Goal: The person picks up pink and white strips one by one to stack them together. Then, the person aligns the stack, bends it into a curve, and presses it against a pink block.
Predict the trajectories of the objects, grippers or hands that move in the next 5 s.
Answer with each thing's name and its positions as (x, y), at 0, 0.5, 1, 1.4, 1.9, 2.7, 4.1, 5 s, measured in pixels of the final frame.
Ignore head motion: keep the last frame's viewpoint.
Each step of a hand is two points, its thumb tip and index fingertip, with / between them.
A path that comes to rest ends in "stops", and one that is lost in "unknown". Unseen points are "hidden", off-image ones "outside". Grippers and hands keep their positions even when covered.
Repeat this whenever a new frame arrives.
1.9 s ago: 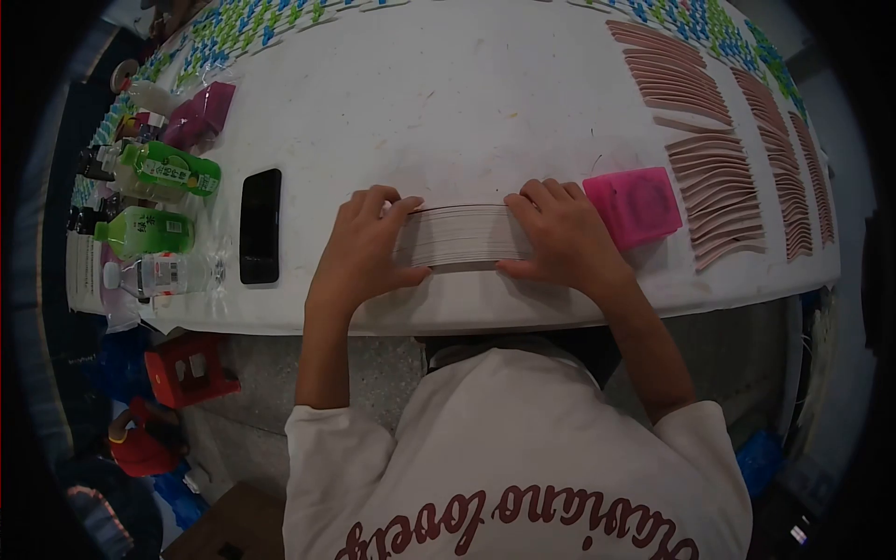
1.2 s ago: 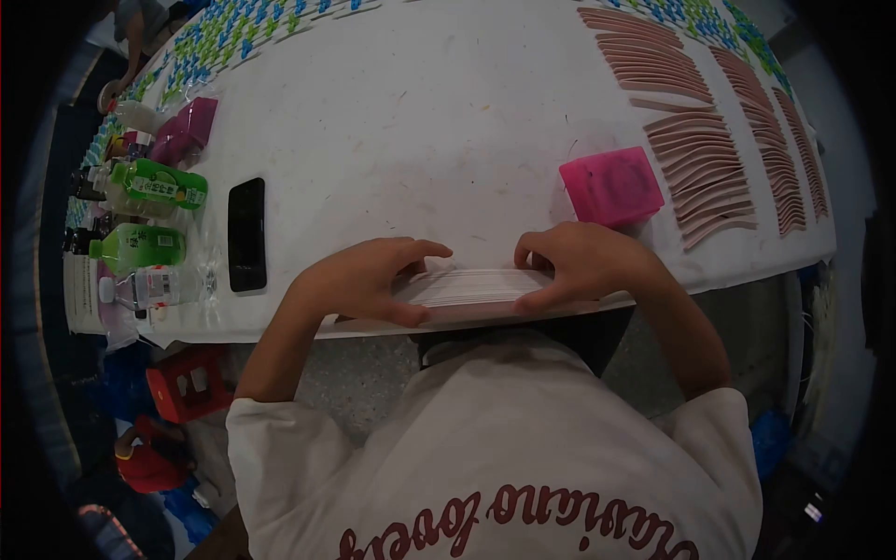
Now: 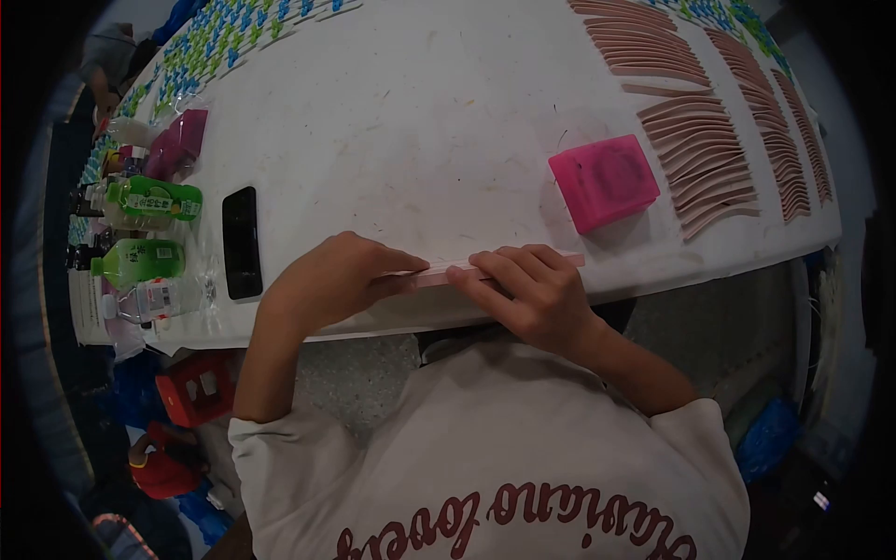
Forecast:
stack of pink and white strips: (445, 274) (439, 274) (436, 262) (436, 254) (438, 248) (444, 239) (447, 228) (429, 229)
left hand: (404, 301)/(423, 271) (395, 284)/(418, 249) (394, 271)/(420, 232) (400, 265)/(421, 223) (403, 268)/(421, 212) (434, 263)/(422, 200) (428, 261)/(395, 201) (391, 278)/(361, 207)
right hand: (482, 288)/(464, 271) (481, 279)/(460, 261) (486, 264)/(454, 245) (483, 253)/(450, 235) (480, 252)/(446, 222) (480, 253)/(456, 205) (482, 260)/(480, 190) (466, 253)/(475, 177)

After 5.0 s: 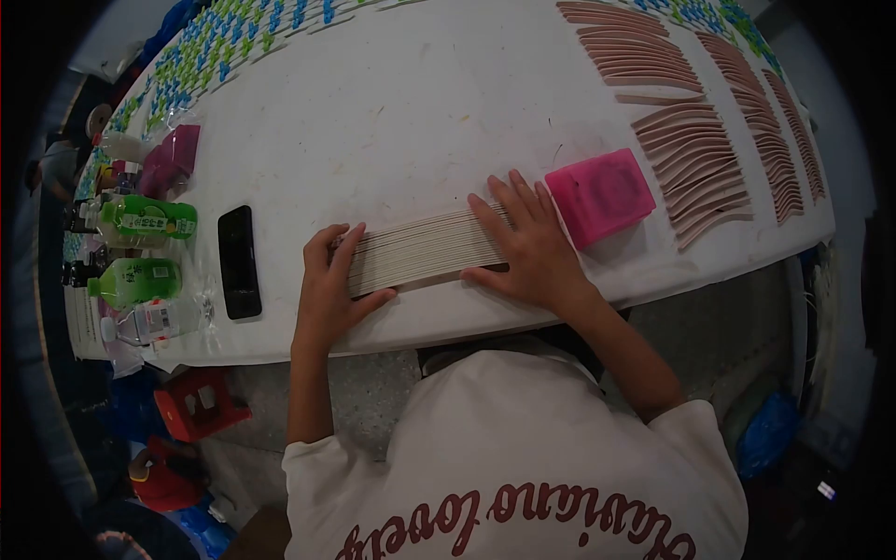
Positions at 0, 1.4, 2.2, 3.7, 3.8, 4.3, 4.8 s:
stack of pink and white strips: (427, 248) (418, 246) (411, 223) (440, 201) stops
left hand: (390, 297)/(359, 227) (383, 286)/(356, 231) (393, 262)/(342, 229) (454, 244)/(377, 217) (451, 242)/(377, 218) (430, 248)/(387, 213) (458, 247)/(392, 212)
right hand: (464, 271)/(471, 196) (466, 270)/(475, 210) (465, 250)/(459, 196) (467, 247)/(500, 187) (466, 245)/(500, 185) (472, 240)/(495, 182) (476, 233)/(497, 181)

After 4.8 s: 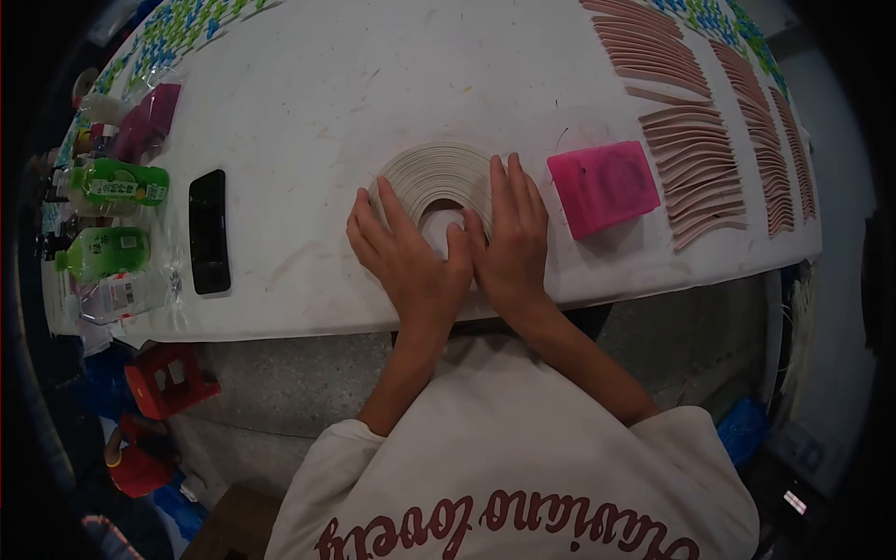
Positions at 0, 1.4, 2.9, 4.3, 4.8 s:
left hand: (449, 226)/(380, 183) (461, 217)/(405, 172) (471, 215)/(449, 199) (468, 210)/(451, 163) (495, 213)/(433, 160)
right hand: (470, 213)/(498, 158) (487, 237)/(539, 172) unknown

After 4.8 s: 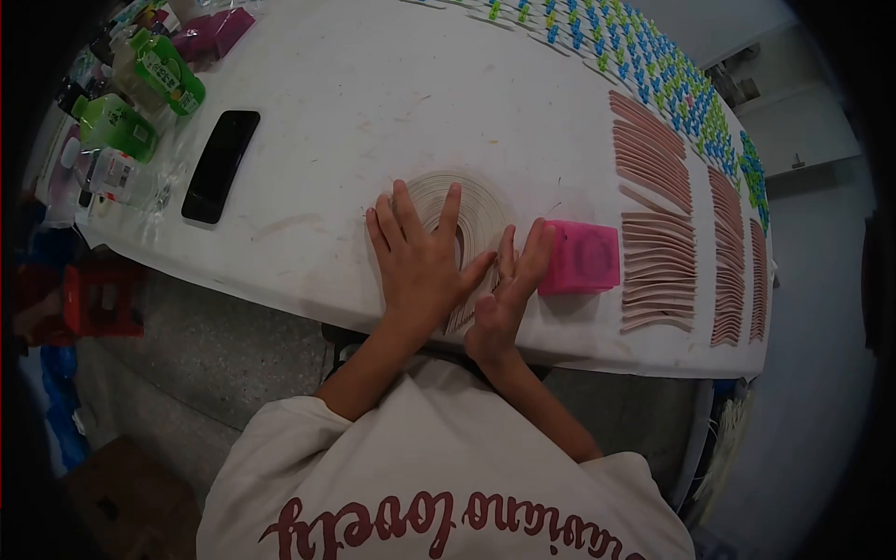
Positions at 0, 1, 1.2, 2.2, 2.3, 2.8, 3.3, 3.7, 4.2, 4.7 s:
stack of pink and white strips: (459, 199) (463, 204) (458, 215) (427, 213) (426, 212) (433, 213) (426, 210) (426, 211) (402, 202) (420, 186)
left hand: (483, 249)/(452, 186) (439, 237)/(440, 192) (419, 254)/(427, 181) (378, 230)/(406, 169) (382, 236)/(410, 170) (416, 245)/(423, 169) (391, 233)/(383, 168) (384, 233)/(368, 158) (322, 188)/(309, 135) (337, 198)/(338, 164)
right hand: (482, 295)/(552, 228) (486, 279)/(524, 223) (482, 279)/(521, 223) (516, 296)/(548, 243) (510, 295)/(544, 243) (456, 307)/(470, 276) (462, 304)/(473, 274) (458, 304)/(472, 265) (443, 237)/(479, 186) (451, 230)/(491, 187)

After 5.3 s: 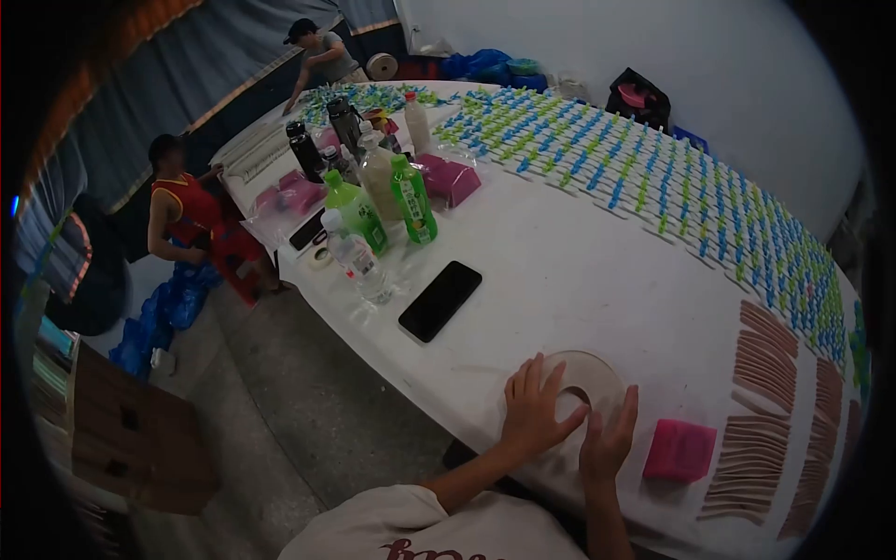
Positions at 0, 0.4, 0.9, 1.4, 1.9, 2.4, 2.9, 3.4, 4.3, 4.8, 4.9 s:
stack of pink and white strips: (584, 371) (583, 367) (581, 368) (559, 369) (509, 336) (524, 345) (531, 346) (534, 347) (536, 356) (548, 351) (549, 350)
left hand: (581, 407)/(557, 358) (576, 402)/(559, 362) (577, 404)/(563, 362) (561, 409)/(544, 363) (519, 373)/(493, 326) (533, 382)/(518, 325) (542, 382)/(535, 329) (552, 377)/(544, 328) (551, 378)/(545, 331) (547, 371)/(541, 325) (538, 380)/(542, 323)
right hand: (596, 413)/(633, 387) (593, 419)/(631, 392) (601, 412)/(634, 390) (580, 406)/(614, 389) (546, 365)/(571, 346) (525, 377)/(569, 366) (520, 380)/(571, 367) unknown

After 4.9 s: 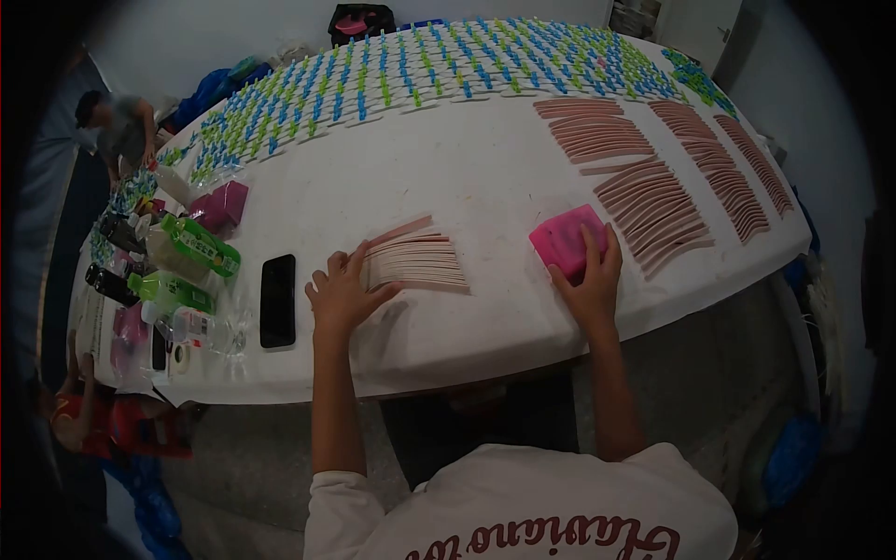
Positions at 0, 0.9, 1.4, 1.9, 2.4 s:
stack of pink and white strips: (385, 262) (399, 232) (474, 176) (525, 172) (510, 178)
left hand: (396, 291)/(363, 246) (391, 260)/(385, 219) (468, 197)/(464, 165) (520, 193)/(515, 159) (510, 204)/(505, 158)

